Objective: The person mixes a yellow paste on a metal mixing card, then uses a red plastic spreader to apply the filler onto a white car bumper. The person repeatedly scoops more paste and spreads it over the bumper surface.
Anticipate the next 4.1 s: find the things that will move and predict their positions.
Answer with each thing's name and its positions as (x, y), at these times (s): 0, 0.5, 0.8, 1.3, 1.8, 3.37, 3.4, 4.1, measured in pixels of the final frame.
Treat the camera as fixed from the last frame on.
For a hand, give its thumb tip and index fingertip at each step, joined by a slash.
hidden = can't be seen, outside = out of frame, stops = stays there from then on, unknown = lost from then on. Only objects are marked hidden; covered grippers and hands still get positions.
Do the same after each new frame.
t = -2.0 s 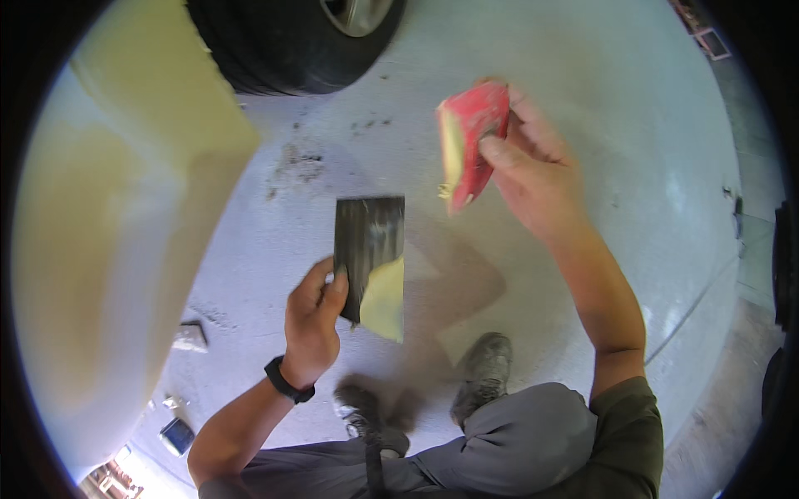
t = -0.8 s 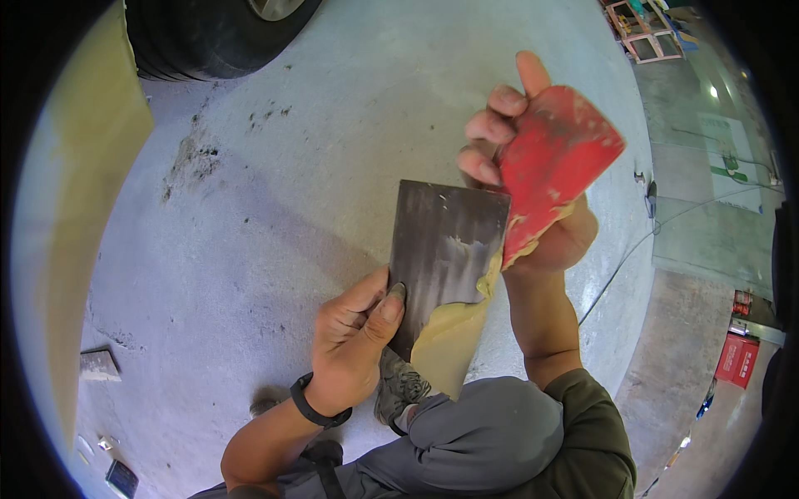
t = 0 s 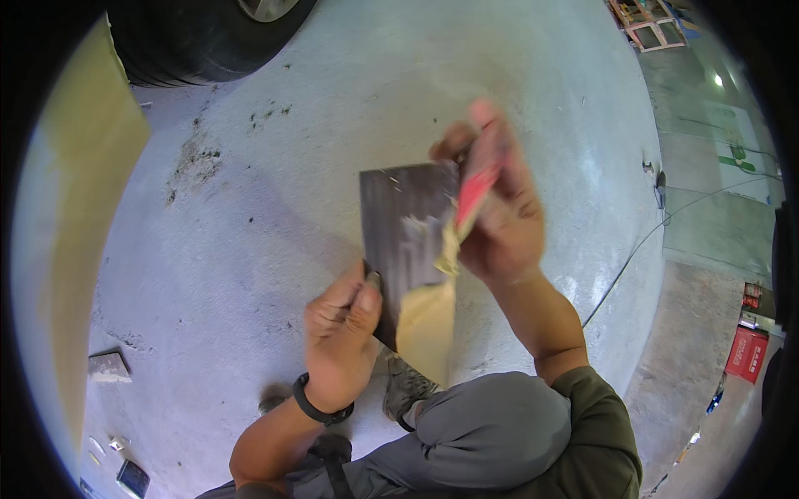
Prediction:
metal mixing card with yellow paste: (411, 264) (441, 280) (431, 278) (381, 250) (362, 242) (358, 236) (360, 238) (305, 207)
red plastic spreader: (476, 181) (556, 148) (517, 167) (468, 178) (415, 222) (465, 227) (473, 218) (431, 295)
left hand: (362, 294)/(378, 253) (390, 309)/(407, 272) (376, 307)/(393, 262) (327, 287)/(350, 246) (322, 275)/(344, 240) (319, 274)/(327, 236) (323, 274)/(331, 235) (290, 247)/(299, 214)
right hand: (483, 199)/(468, 99) (576, 160)/(537, 53) (521, 188)/(493, 74) (484, 175)/(475, 100) (420, 240)/(422, 156) (449, 241)/(443, 215) (451, 241)/(444, 217) (419, 325)/(432, 297)

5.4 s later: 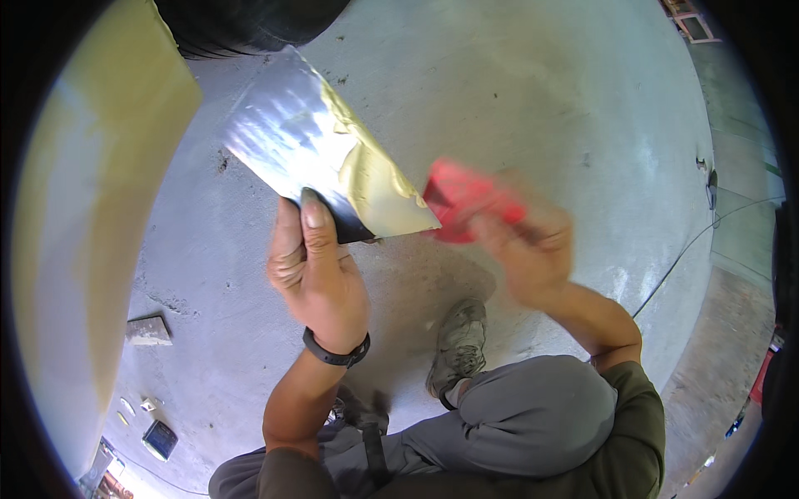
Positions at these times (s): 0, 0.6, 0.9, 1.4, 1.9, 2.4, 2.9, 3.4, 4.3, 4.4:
metal mixing card with yellow paste: (322, 152) (351, 155) (336, 144) (339, 148) (353, 157) (404, 178) (398, 180) (339, 145) (326, 199) (325, 203)
red plastic spreader: (469, 200) (547, 125) (536, 140) (555, 149) (552, 158) (562, 99) (520, 176) outside (147, 124) (157, 137)
left hand: (308, 218)/(309, 177) (330, 208)/(335, 166) (322, 202)/(324, 156) (314, 208)/(323, 167) (322, 204)/(334, 166) (360, 207)/(382, 182) (363, 206)/(392, 189) (317, 183)/(336, 170) (292, 198)/(302, 178) (290, 198)/(299, 176)
right hand: (468, 227)/(450, 188) (580, 163)/(576, 123) (566, 179)/(563, 137) (581, 191)/(593, 151) (564, 194)/(560, 161) (594, 133)/(583, 89) (540, 193)/(533, 156) outside (180, 115)/(133, 103) (181, 137)/(144, 124)

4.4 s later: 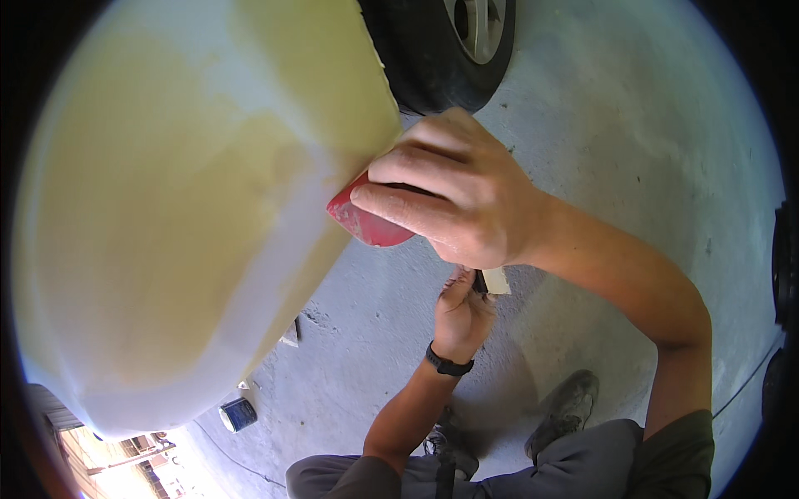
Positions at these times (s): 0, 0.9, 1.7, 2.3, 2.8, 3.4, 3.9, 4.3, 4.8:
metal mixing card with yellow paste: (493, 279) (464, 261) (484, 282) (485, 260) (484, 255) (516, 260) (544, 253) (474, 250) (476, 242)
red plastic spreader: (377, 210) (465, 146) (428, 133) (414, 21) outside (569, 242) (585, 236) (549, 248) (552, 334)
left hand: (463, 269)/(474, 251) (454, 275)/(461, 256) (466, 280)/(477, 266) (472, 278)/(480, 270) (469, 276)/(480, 256) (502, 268)/(518, 247) (517, 255)/(524, 257) (447, 265)/(443, 239) (459, 254)/(460, 238)
right hand: (398, 214)/(367, 196) (477, 162)/(480, 146) (440, 147)/(434, 127) (416, 31)/(414, 17) outside (583, 234)/(560, 231) (595, 214)/(574, 204) (558, 248)/(547, 231) (551, 325)/(542, 318)

